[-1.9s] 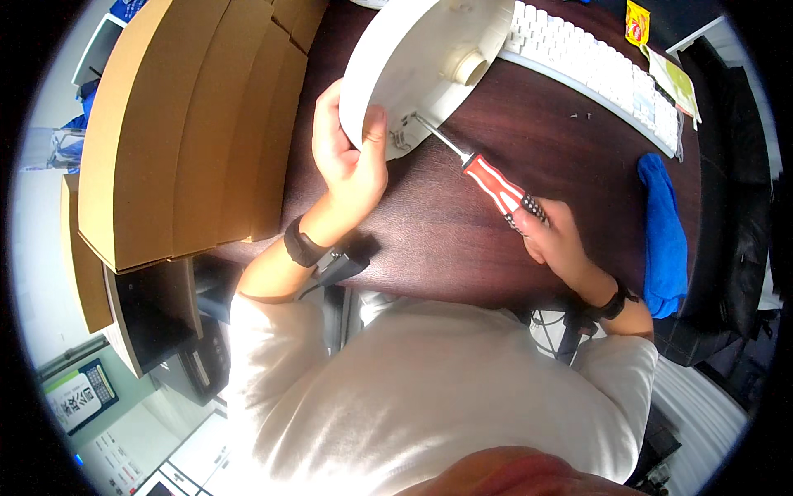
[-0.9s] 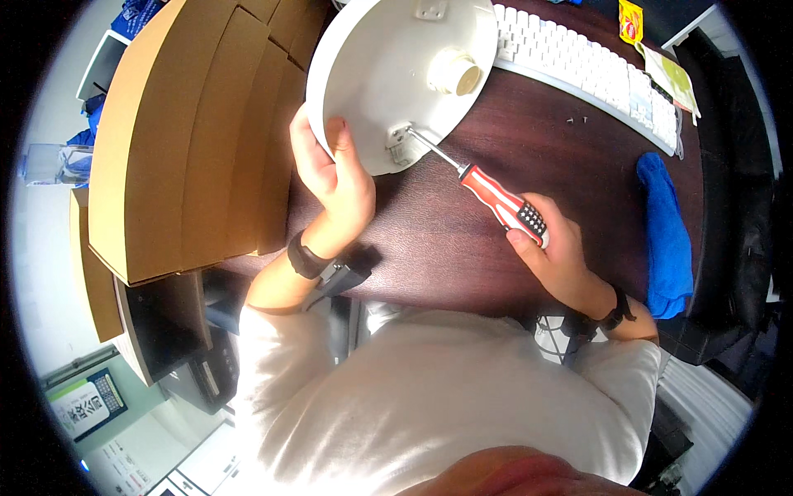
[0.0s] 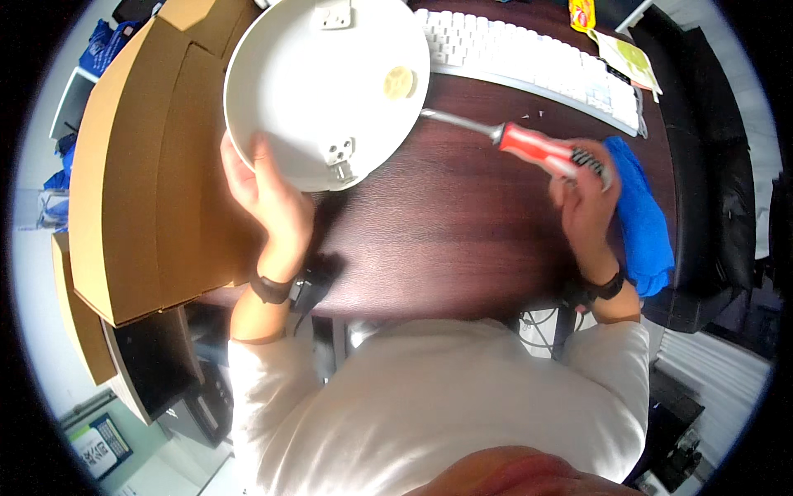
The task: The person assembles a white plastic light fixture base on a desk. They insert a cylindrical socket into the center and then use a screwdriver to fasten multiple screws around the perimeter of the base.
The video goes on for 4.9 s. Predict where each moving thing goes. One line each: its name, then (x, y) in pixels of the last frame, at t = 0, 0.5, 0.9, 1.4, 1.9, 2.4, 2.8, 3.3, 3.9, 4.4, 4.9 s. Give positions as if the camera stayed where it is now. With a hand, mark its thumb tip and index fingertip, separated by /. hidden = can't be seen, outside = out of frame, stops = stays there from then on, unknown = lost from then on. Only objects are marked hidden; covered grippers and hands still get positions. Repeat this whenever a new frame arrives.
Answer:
round white plastic base: (327, 89) (381, 130) (395, 140) (405, 138) (397, 139) (397, 139) (397, 139) (397, 139) (397, 139) (397, 139) (364, 126)
stars-and-stripes screwdriver: (525, 144) (602, 126) (592, 121) (571, 130) (509, 149) (508, 157) (508, 162) (497, 173) (489, 191) (508, 154) (515, 131)
small metal screw: (525, 115) (525, 115) (528, 116) (474, 123) (409, 146) (403, 159) (398, 164) (384, 164) (379, 156) (410, 94) (430, 84)
small metal screw: (347, 144) (376, 181) (388, 191) (398, 189) (396, 190) (394, 190) (394, 190) (394, 190) (394, 190) (394, 190) (365, 184)
left hand: (260, 135)/(250, 116) (306, 121)/(317, 110) (329, 126)/(325, 112) (349, 127)/(324, 94) (393, 184)/(379, 150) (387, 170)/(387, 157) (384, 172)/(385, 159) (372, 168)/(371, 156) (369, 181)/(370, 148) (337, 125)/(315, 101) (317, 123)/(311, 95)
right hand: (576, 166)/(568, 150) (643, 120)/(638, 121) (631, 113)/(625, 118) (627, 129)/(602, 124) (567, 144)/(528, 145) (567, 150)/(524, 149) (568, 153)/(522, 151) (549, 180)/(509, 160) (516, 216)/(490, 182) (536, 178)/(510, 148) (554, 152)/(532, 133)

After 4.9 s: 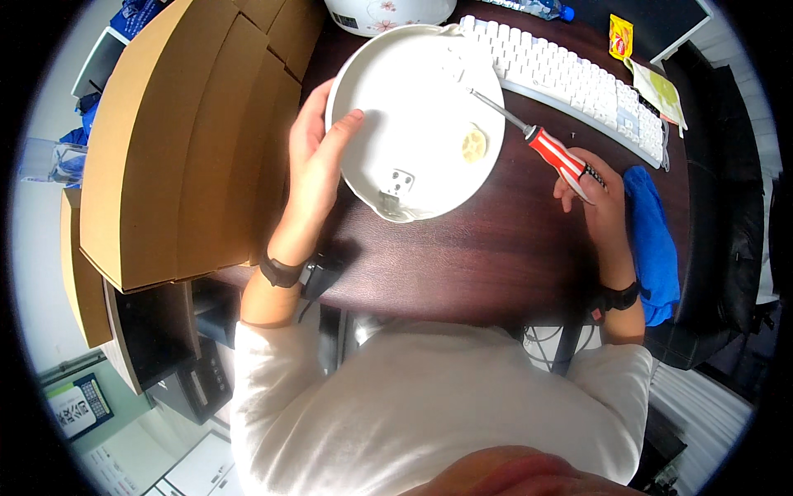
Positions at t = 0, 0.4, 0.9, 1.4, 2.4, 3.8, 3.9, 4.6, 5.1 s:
round white plastic base: (415, 122) (422, 122) (427, 121) (427, 121) (437, 106) (453, 183) (460, 197) (465, 193) (464, 201)
stars-and-stripes screwdriver: (548, 148) (553, 155) (557, 154) (559, 156) (541, 157) (571, 150) (575, 164) (571, 150) (551, 142)
small metal screw: (471, 91) (468, 78) (472, 77) (473, 78) (467, 72) (493, 143) (502, 160) (508, 151) (509, 145)
small metal screw: (408, 179) (405, 181) (409, 180) (408, 179) hidden (424, 228) (425, 238) (429, 237) (426, 246)
left hand: (361, 112)/(357, 84) (367, 133)/(349, 84) (366, 140)/(350, 88) (366, 143)/(349, 90) (370, 158)/(341, 96) (393, 129)/(405, 118) (401, 141)/(416, 132) (411, 148)/(426, 143) (410, 159)/(424, 152)
right hand: (583, 172)/(562, 152) (588, 184)/(565, 158) (595, 185)/(569, 159) (597, 187)/(571, 160) (577, 182)/(557, 184) (623, 170)/(631, 136) (628, 182)/(634, 146) (628, 179)/(624, 119) (590, 177)/(571, 117)

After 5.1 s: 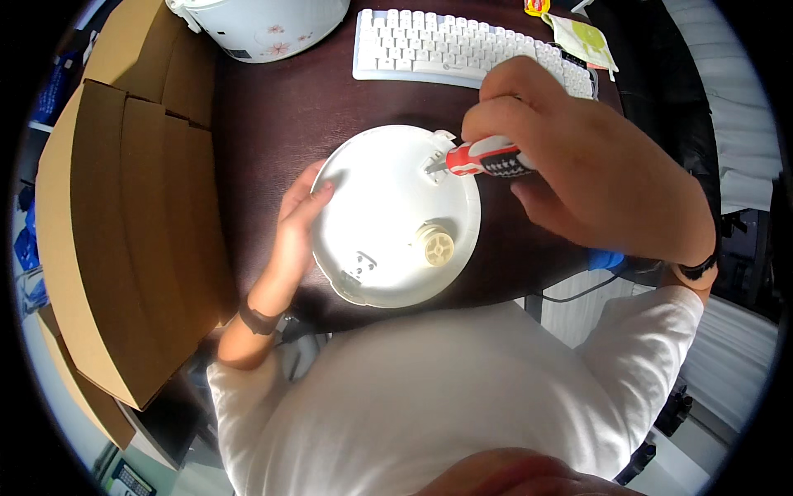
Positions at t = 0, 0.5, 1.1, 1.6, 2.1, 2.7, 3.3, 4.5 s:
round white plastic base: (395, 216) (398, 215) (399, 215) (376, 188) (333, 171) (322, 166) (320, 166) (319, 172)
stars-and-stripes screwdriver: (472, 157) (498, 168) (514, 186) (511, 172) (492, 163) (484, 157) (486, 154) (495, 150)
small metal screw: (428, 170) (427, 176) (433, 174) (409, 134) (373, 98) (364, 88) (363, 83) (365, 90)
small metal screw: (370, 265) (376, 265) (378, 264) (367, 243) (328, 233) (315, 229) hidden hidden
left hand: (334, 183)/(347, 166) (337, 180)/(352, 165) (341, 183)/(356, 161) (314, 186)/(312, 144) (285, 221)/(255, 154) (283, 232)/(242, 163) (284, 231)/(245, 170) (287, 238)/(247, 172)
right hand: (518, 181)/(491, 132) (547, 185)/(538, 133) (579, 210)/(561, 171) (563, 215)/(571, 170) (559, 190)/(536, 184) (544, 182)/(519, 196) (558, 175)/(525, 211) (581, 155)/(537, 202)

